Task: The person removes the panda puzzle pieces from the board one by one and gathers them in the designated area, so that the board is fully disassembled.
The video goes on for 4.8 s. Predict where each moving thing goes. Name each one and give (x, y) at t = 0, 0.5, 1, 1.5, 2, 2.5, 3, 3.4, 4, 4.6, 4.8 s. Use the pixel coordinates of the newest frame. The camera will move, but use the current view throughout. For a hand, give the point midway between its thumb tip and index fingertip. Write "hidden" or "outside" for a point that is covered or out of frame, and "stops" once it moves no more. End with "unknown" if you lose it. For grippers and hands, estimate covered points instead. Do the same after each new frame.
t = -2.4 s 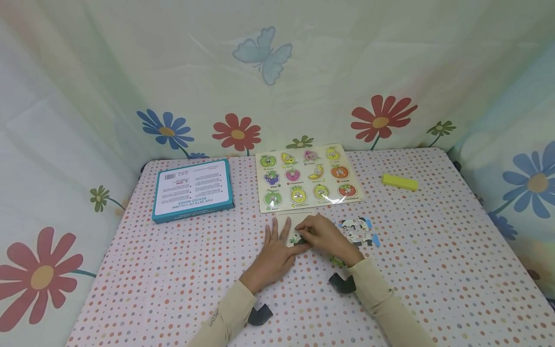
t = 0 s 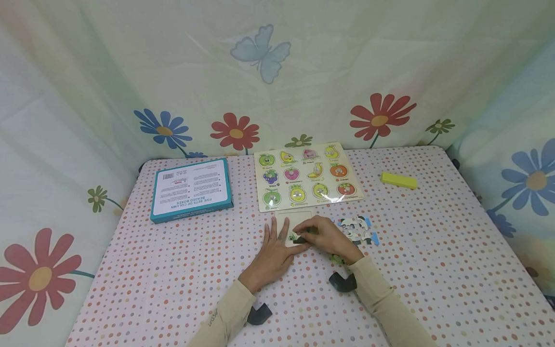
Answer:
black, white and green panda puzzle edge piece: (297, 238) (304, 230) (324, 223) (344, 230) (352, 235) (357, 248) (357, 254) stops
right hand: (309, 233) (318, 223) (338, 219) (358, 225) (369, 234) (370, 244) (369, 248) (369, 250) (369, 249) (363, 239) (345, 230)

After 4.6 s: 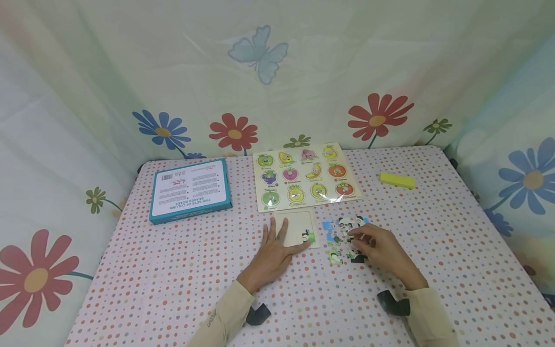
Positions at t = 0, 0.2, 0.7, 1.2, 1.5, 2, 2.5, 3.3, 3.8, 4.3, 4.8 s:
left hand: (313, 248) (314, 248) (309, 238) (307, 239) unknown
right hand: (362, 239) (343, 230) (320, 229) stops

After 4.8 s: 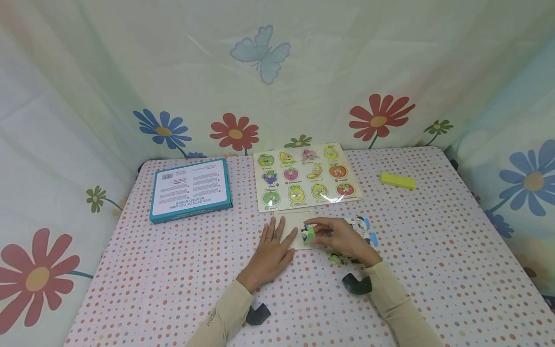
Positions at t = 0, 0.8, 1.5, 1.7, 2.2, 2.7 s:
green panda puzzle corner piece: (309, 232) (334, 232) (373, 248) (374, 249) (375, 253) (377, 253)
right hand: (319, 232) (346, 229) (385, 243) (386, 246) (388, 250) (388, 251)

